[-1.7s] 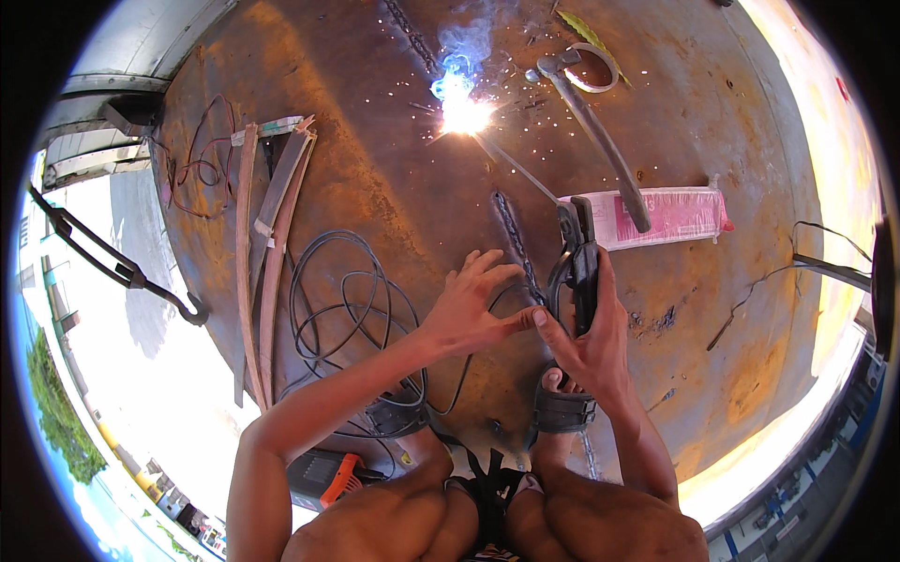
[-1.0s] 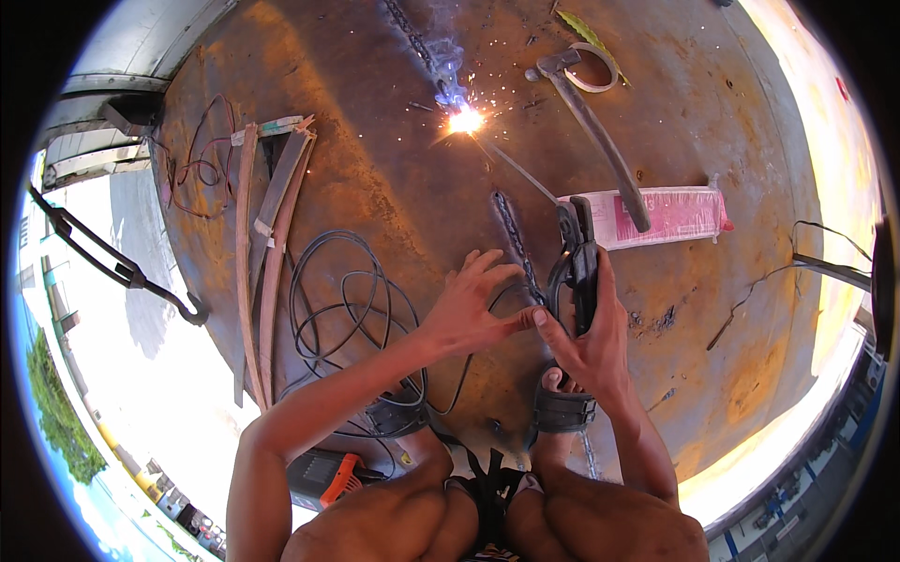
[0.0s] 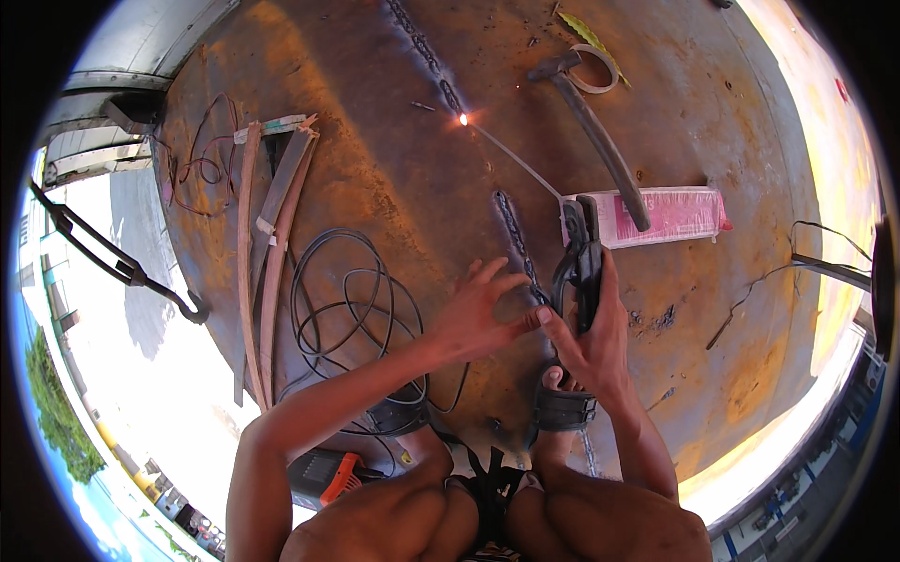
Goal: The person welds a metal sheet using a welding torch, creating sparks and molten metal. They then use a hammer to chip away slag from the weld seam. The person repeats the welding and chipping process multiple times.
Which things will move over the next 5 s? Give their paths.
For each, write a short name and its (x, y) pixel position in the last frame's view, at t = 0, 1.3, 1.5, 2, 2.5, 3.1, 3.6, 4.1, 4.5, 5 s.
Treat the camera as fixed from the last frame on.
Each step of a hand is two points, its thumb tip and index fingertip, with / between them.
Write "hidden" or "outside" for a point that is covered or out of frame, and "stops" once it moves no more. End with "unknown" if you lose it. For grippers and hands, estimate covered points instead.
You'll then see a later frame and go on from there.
black welding electrode holder with rod: (585, 253) (583, 253) (583, 252) (583, 253) (583, 252) (583, 253) (582, 253) (597, 266) (591, 272) (583, 259)
right hand: (542, 314)/(602, 244) (540, 313)/(598, 244) (540, 314)/(598, 244) (541, 314)/(598, 244) (542, 314)/(598, 244) (542, 314)/(598, 245) (541, 314)/(598, 246) (545, 326)/(610, 259) (544, 330)/(607, 264) (542, 317)/(601, 248)

